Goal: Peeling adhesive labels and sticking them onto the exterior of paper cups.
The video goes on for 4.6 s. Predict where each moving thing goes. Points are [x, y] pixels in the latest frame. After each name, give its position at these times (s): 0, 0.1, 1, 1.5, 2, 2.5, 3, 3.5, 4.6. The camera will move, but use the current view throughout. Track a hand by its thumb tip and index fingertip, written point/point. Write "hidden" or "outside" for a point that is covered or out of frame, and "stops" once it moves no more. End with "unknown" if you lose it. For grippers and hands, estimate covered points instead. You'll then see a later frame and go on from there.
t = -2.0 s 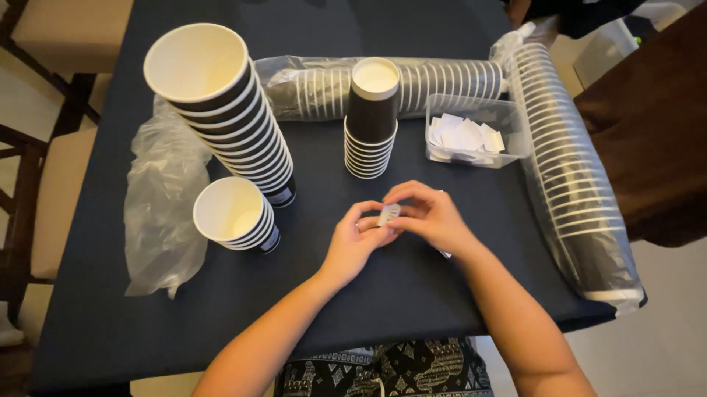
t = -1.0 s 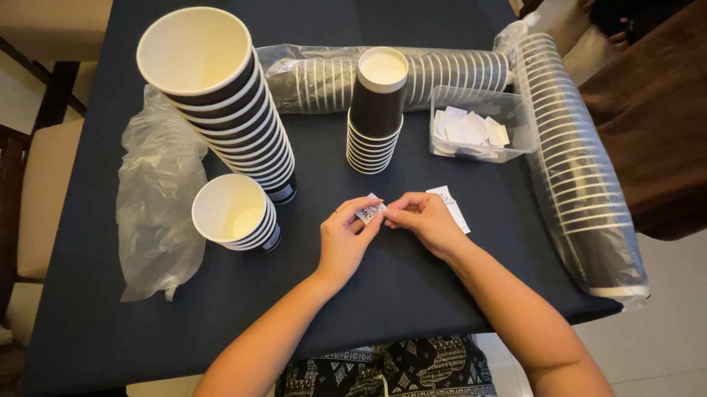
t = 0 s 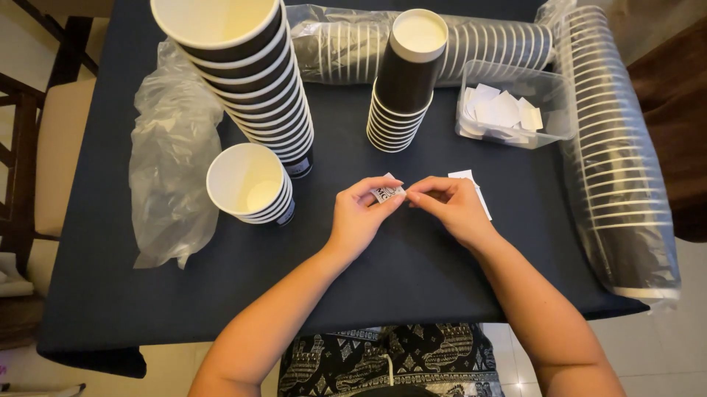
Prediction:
white MC logo sticker: [387, 192] [387, 191] [387, 193] [387, 192] [388, 193] [391, 198] [393, 193] [393, 178] [413, 189]
left hand: [403, 200]/[397, 183] [403, 200]/[397, 182] [403, 200]/[397, 182] [403, 200]/[398, 181] [403, 200]/[398, 182] [411, 202]/[404, 187] [396, 189]/[390, 192] [374, 175]/[371, 176] [408, 204]/[400, 186]
right hand: [408, 197]/[407, 193] [409, 197]/[407, 194] [409, 197]/[407, 194] [409, 198]/[407, 194] [409, 197]/[407, 195] [406, 202]/[404, 201] [411, 200]/[410, 199] [530, 118]/[529, 110] [413, 184]/[417, 182]

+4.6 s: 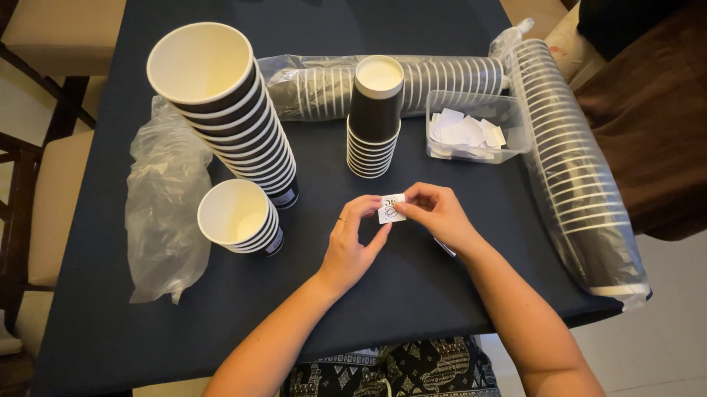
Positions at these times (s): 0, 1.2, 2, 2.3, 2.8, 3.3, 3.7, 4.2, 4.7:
white MC logo sticker: [392, 208] hidden [410, 27] outside [376, 255] [396, 203] [402, 205] [402, 208] [400, 213]
black paper cup: [376, 99] [376, 99] [377, 117] [442, 76] [348, 202] [355, 209] [366, 209] stops
short stack of inverted black paper cups: [371, 152] [371, 152] [373, 171] [380, 167] [374, 162] stops
left hand: [389, 223]/[379, 207] [377, 224]/[379, 206] [397, 157]/[360, 111] [401, 169]/[361, 122] [348, 200]/[358, 191] [345, 205]/[357, 190] [348, 206]/[346, 181] [364, 219]/[346, 188] [370, 224]/[353, 186]
right hand: [393, 205]/[397, 202] [680, 159]/[705, 151] [359, 104]/[424, 45] [415, 102]/[582, 42] [351, 269]/[384, 247] [404, 209]/[406, 199] [418, 200]/[410, 199] [416, 208]/[410, 203] [413, 210]/[407, 208]

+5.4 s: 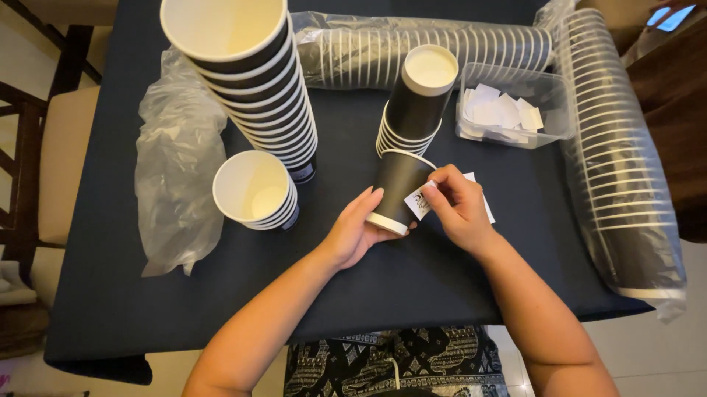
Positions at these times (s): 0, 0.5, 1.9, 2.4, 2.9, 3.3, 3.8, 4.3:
white MC logo sticker: [422, 200] [437, 169] [411, 183] [436, 174] [423, 185] [408, 198] stops
black paper cup: [400, 192] [388, 176] [360, 182] [370, 173] [390, 183] [392, 191] stops
left hand: [383, 191]/[396, 179] [368, 184]/[378, 167] [367, 214]/[379, 171] [372, 198]/[373, 172] [386, 195]/[372, 173] [387, 197]/[377, 173] [378, 190]/[376, 172] [400, 211]/[375, 175]
right hand: [423, 188]/[427, 193] [446, 169]/[446, 165] [413, 187]/[425, 187] [439, 176]/[451, 175] [426, 185]/[433, 170] [411, 195]/[439, 138] [405, 203]/[441, 138] [404, 203]/[446, 139]

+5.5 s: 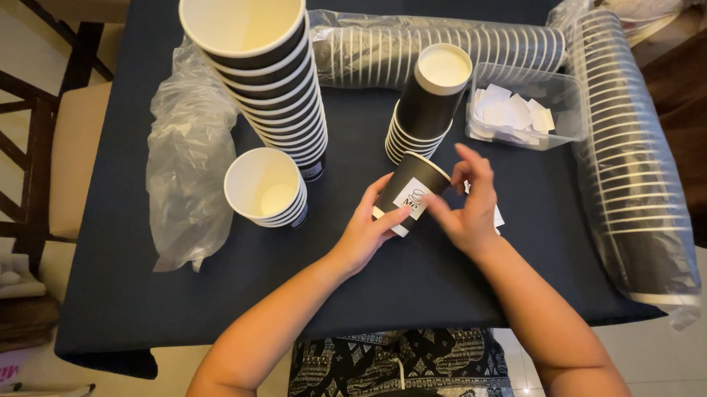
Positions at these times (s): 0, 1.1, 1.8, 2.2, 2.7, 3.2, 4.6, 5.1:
white MC logo sticker: [413, 198] [420, 204] [414, 194] [411, 223] [244, 205] [272, 206] hidden hidden
white MC logo sticker: hidden hidden hidden [475, 183] [470, 182] [474, 152] [391, 178] [391, 179]
black paper cup: [411, 192] [412, 192] [414, 189] [408, 198] [174, 197] [239, 175] [263, 180] [263, 180]
left hand: [408, 209]/[394, 176] [418, 225]/[394, 172] [409, 211]/[397, 173] [420, 246]/[393, 176] [270, 199]/[164, 201] [290, 199]/[188, 188] [399, 192]/[391, 169] [400, 193]/[391, 170]
right hand: [425, 191]/[464, 147] [427, 181]/[448, 147] [417, 199]/[453, 154] [491, 151]/[488, 138] [462, 193]/[474, 176] [471, 154]/[468, 137] [408, 195]/[404, 188] [407, 195]/[404, 188]

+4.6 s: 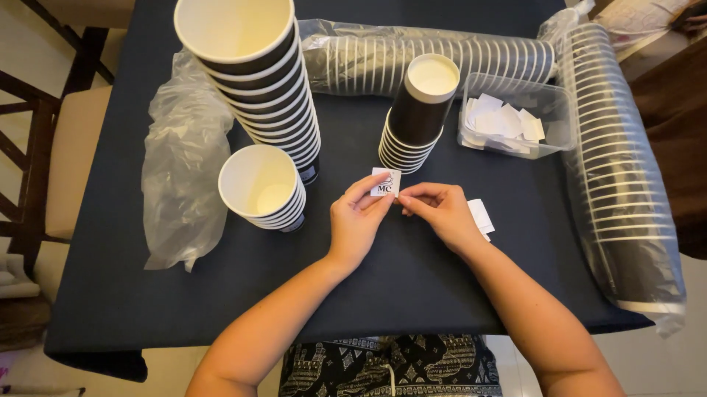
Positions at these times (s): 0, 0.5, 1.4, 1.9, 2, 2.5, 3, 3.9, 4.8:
white MC logo sticker: [386, 183] [386, 184] [386, 183] [386, 183] [386, 183] [385, 183] [395, 190] [408, 185] [515, 115]
black paper cup: [424, 99] [424, 99] [424, 99] [424, 99] [424, 99] [424, 99] [424, 99] [424, 99] [466, 155]
left hand: [392, 197]/[386, 174] [394, 197]/[385, 175] [394, 197]/[384, 175] [394, 197]/[384, 175] [394, 197]/[383, 175] [393, 198]/[383, 175] [405, 201]/[396, 187] [396, 199]/[391, 188] [430, 174]/[435, 122]
right hand: [402, 200]/[399, 193] [401, 200]/[399, 193] [402, 200]/[400, 195] [402, 200]/[401, 196] [401, 200]/[400, 196] [401, 200]/[400, 196] [403, 200]/[402, 198] [444, 163]/[433, 161] [435, 171]/[530, 134]

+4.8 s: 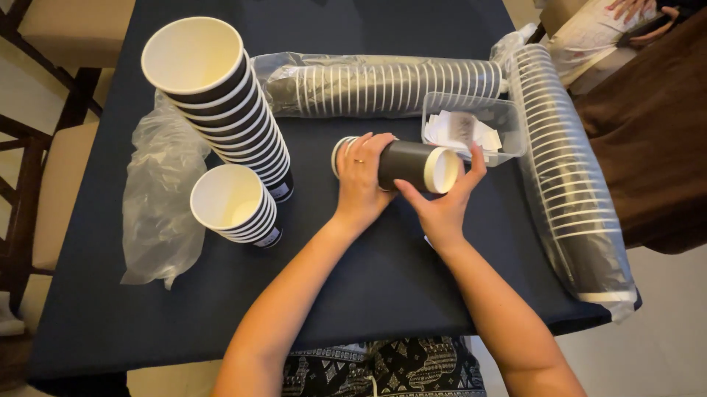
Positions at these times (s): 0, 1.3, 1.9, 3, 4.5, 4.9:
white MC logo sticker: [461, 128] [391, 184] [399, 157] [405, 162] [391, 201] [388, 200]
black paper cup: [420, 167] [354, 197] [336, 195] [359, 211] [339, 206] [350, 210]
short stack of inverted black paper cups: [362, 160] [344, 134] stops
left hand: [395, 187]/[392, 138] [357, 206]/[353, 183] [370, 220]/[345, 190] [371, 219]/[347, 173] [350, 217]/[360, 192] [365, 232]/[362, 200]
right hand: [396, 183]/[477, 145] [358, 235]/[414, 191] [367, 216]/[404, 171] [386, 200]/[422, 167] [381, 200]/[396, 193] [377, 208]/[388, 186]

